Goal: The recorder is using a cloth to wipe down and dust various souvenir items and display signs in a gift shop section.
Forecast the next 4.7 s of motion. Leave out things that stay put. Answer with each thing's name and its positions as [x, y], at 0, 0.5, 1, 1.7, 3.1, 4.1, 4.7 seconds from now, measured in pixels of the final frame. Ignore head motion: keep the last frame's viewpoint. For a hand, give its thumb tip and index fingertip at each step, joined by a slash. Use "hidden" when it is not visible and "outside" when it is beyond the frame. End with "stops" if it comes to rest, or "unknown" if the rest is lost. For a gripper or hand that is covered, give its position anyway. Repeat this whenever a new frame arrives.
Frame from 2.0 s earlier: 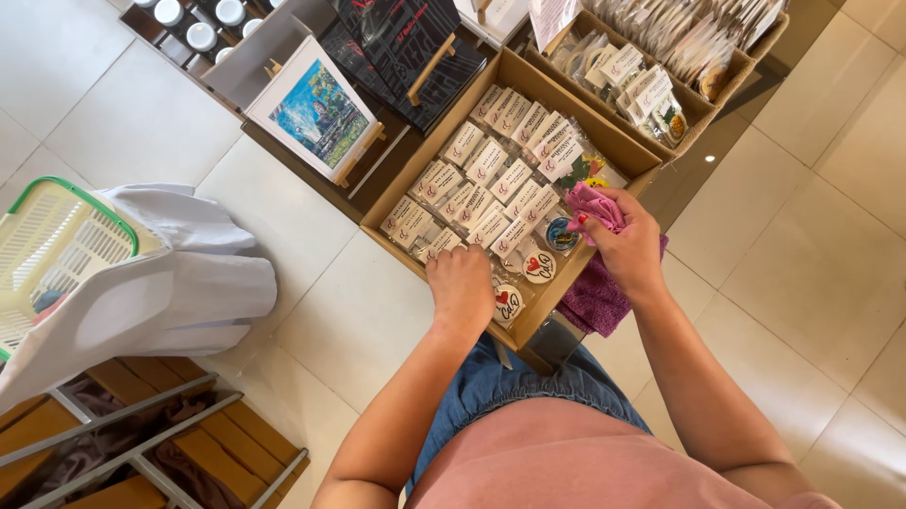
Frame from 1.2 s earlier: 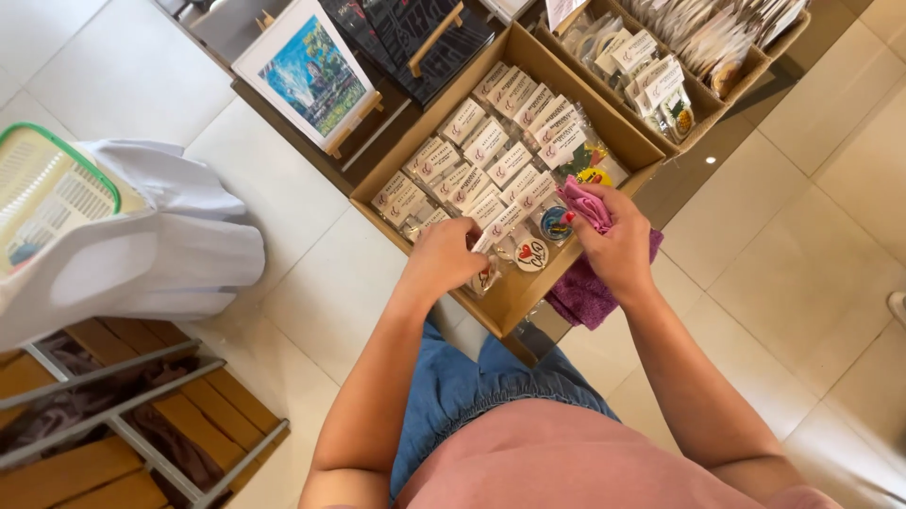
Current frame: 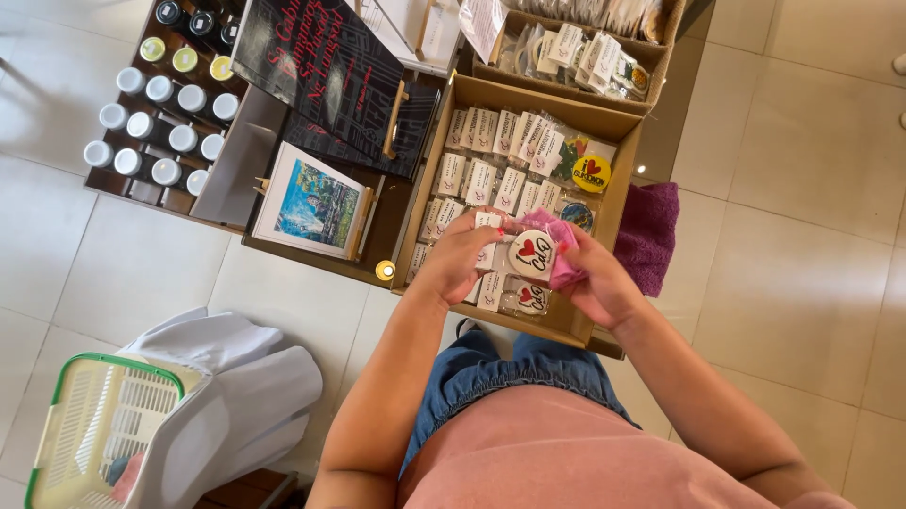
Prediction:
pink cloth: [558, 246] [609, 228] [605, 228] [604, 227] [657, 181] [646, 169] hidden
dark purple cloth: [647, 236] [647, 236] [647, 236] [647, 236] [627, 270] [660, 218] hidden
packaged white button badge with red heart: [531, 253] [533, 265] [559, 305] [560, 306] [547, 300] stops
cardboard box of button badges: [521, 205] [521, 205] [521, 205] [521, 205] [517, 205] [484, 226] [448, 160]
left hand: [498, 233]/[508, 219] [502, 248]/[510, 238] [548, 291]/[547, 275] [529, 298]/[529, 278] [416, 270]/[396, 261] [353, 267]/[350, 277] [286, 237]/[289, 261]
right hand: [565, 245]/[554, 220] [598, 235]/[605, 214] [599, 234]/[607, 215] [595, 237]/[607, 218] [614, 220]/[621, 181] [590, 211]/[607, 171] [535, 195]/[543, 168]

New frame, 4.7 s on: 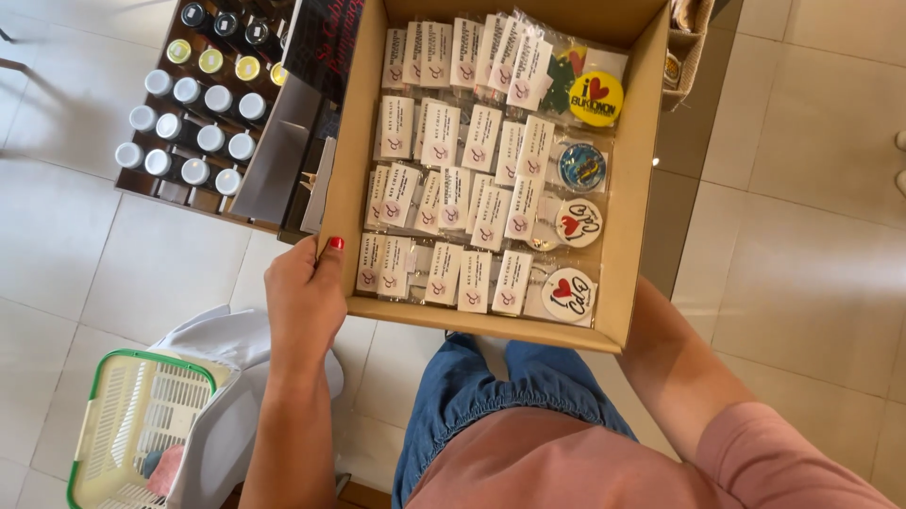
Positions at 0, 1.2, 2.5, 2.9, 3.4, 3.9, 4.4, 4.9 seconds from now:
pink cloth: hidden hidden [898, 279] [900, 255] [389, 192] [189, 227] [321, 196] [387, 219]
dark purple cloth: hidden hidden [843, 290] [831, 281] [335, 266] [127, 261] [190, 223] [238, 225]
cardboard box of button badges: [495, 163] [496, 178] [554, 212] stops
left hand: [334, 240]/[336, 264] [356, 247]/[360, 276] [447, 253]/[446, 261] [453, 235]/[450, 238] [322, 285]/[337, 249] [199, 333]/[240, 242] [180, 272]/[192, 217] [239, 243]/[253, 198]
right hand: [563, 193]/[570, 166] [611, 211]/[618, 179] [864, 276]/[895, 240] [865, 273]/outside [394, 269]/[395, 210] [167, 305]/[194, 237] [335, 228]/[349, 179] [397, 242]/[413, 205]

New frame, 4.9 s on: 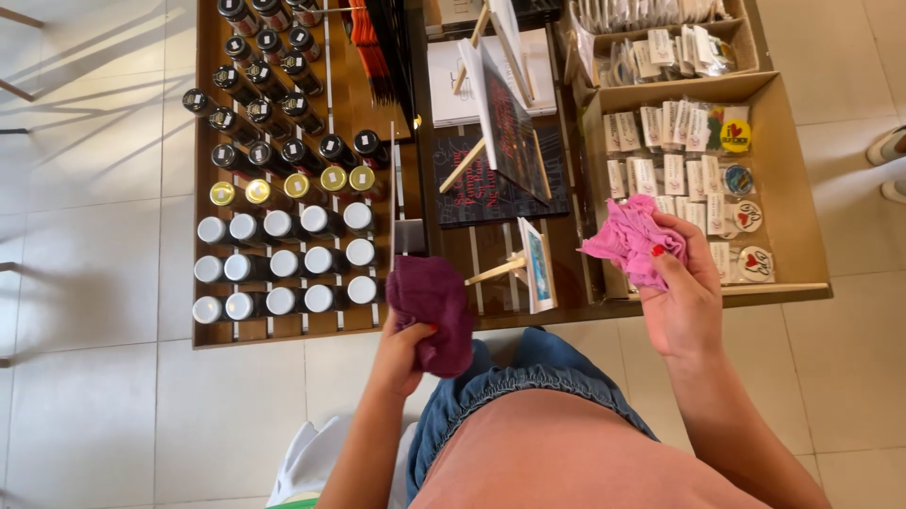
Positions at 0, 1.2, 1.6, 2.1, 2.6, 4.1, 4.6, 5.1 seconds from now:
pink cloth: [634, 239] [603, 263] [580, 262] [537, 262] [541, 253] [570, 306] [567, 302] [572, 329]
dark purple cloth: [430, 311] [445, 279] [414, 294] [414, 294] [414, 294] [414, 294] [408, 301] [412, 375]
left hand: [431, 329]/[419, 283] [453, 315]/[437, 282] [473, 277]/[460, 239] [531, 285]/[508, 238] [530, 283]/[517, 248] [412, 344]/[415, 349] [431, 338]/[425, 326] [414, 382]/[413, 375]
right hand: [660, 254]/[662, 215] [620, 280]/[619, 247] [599, 278]/[590, 249] [549, 296]/[540, 257] [547, 281]/[542, 242] [576, 325]/[567, 302] [575, 327]/[563, 298] [579, 343]/[575, 327]

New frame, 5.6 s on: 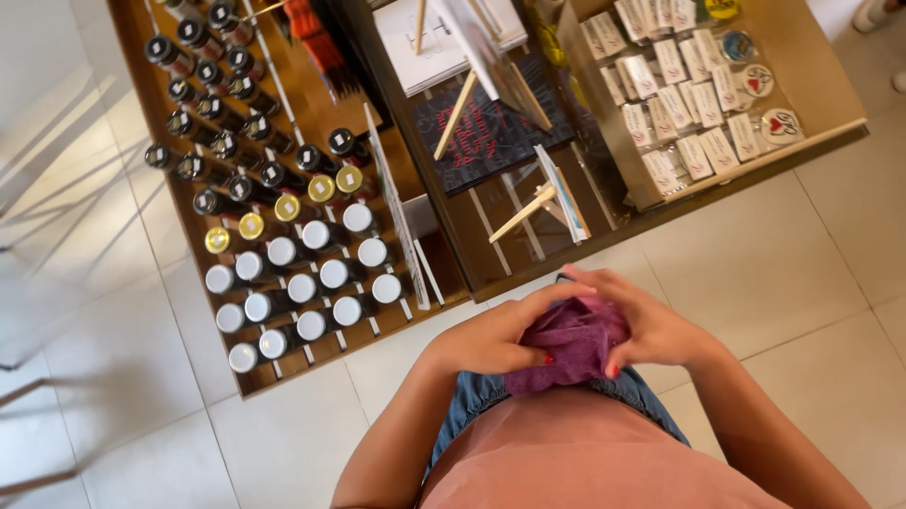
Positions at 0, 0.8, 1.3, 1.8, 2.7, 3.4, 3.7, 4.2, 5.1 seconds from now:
dark purple cloth: [566, 344] [688, 271] [667, 230] [577, 192] [499, 240] [528, 246] [576, 172] [588, 244] [641, 236]
small blue picture on mini easel: [559, 194] [551, 204] [541, 213] [451, 238] [391, 246] [428, 236] [443, 232] [516, 206] [562, 187]
left hand: [545, 361]/[588, 290] [539, 184]/[531, 202] [532, 198]/[521, 222] [417, 241]/[432, 248] [341, 260]/[366, 255] [384, 241]/[405, 239] [403, 235]/[420, 241] [495, 201]/[502, 211] [560, 173]/[543, 198]
right hand: [596, 368]/[571, 283] [652, 304]/[670, 259] [625, 275]/[647, 263] [548, 247]/[553, 216] [483, 279]/[471, 253] [500, 286]/[492, 267] [554, 219]/[554, 200] [560, 304]/[561, 271] [608, 311]/[611, 286]

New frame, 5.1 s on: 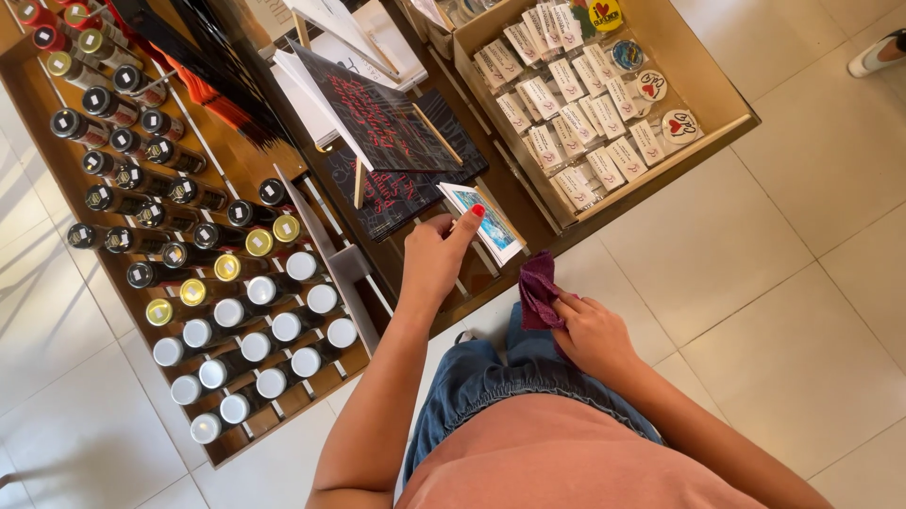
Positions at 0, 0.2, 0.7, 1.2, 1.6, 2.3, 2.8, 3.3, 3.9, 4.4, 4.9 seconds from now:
pink cloth: hidden hidden hidden hidden [465, 320] [391, 360] [344, 339] [353, 323] [362, 302] [367, 299] [343, 317]
dark purple cloth: [539, 290] [536, 292] [464, 327] [434, 331] [412, 318] [335, 353] [251, 373] [347, 369] [331, 373] [326, 370] [308, 384]
left hand: [476, 213]/[469, 234] [472, 213]/[459, 236] [402, 307]/[403, 296] [426, 331]/[413, 296] [401, 319]/[374, 290] [324, 356]/[310, 302] [255, 367]/[246, 330] [339, 379]/[345, 358] [349, 377]/[352, 362] [341, 378]/[347, 367] [289, 344]/[292, 335]
right hand: [556, 328]/[556, 303] [555, 330]/[553, 306] [500, 357]/[490, 324] [436, 331]/[430, 322] [444, 331]/[440, 312] [363, 351]/[361, 336] [340, 333]/[336, 302] [344, 324]/[345, 298] [347, 312]/[362, 292] [351, 309]/[360, 296] [324, 326]/[337, 307]

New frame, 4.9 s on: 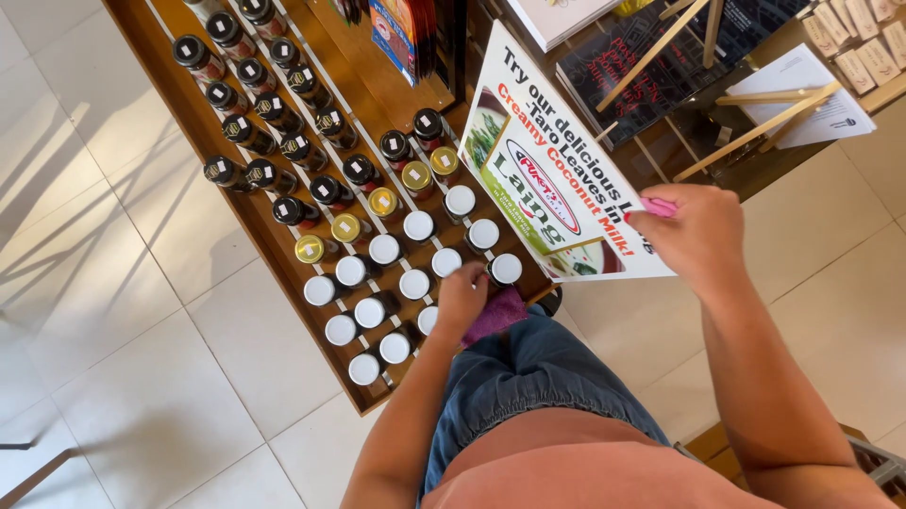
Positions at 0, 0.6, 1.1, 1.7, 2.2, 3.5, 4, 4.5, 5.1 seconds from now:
pink cloth: [658, 206] [803, 118] [636, 119] [408, 122] [412, 120] [424, 271] [662, 164] [450, 267] [562, 198]
Laing advertising sign: [555, 170] [569, 187] [529, 198] [576, 230] [573, 236] [555, 236] [521, 227] [499, 127] [429, 103]
left hand: [483, 274]/[483, 265] [394, 245]/[399, 214] [426, 293]/[430, 263] [455, 328]/[457, 293] [457, 323]/[462, 291] [396, 373]/[435, 263] [391, 319]/[414, 296] [354, 215]/[394, 210] [272, 213]/[317, 176]
right hand: [632, 219]/[642, 200] [758, 165]/[738, 133] unknown

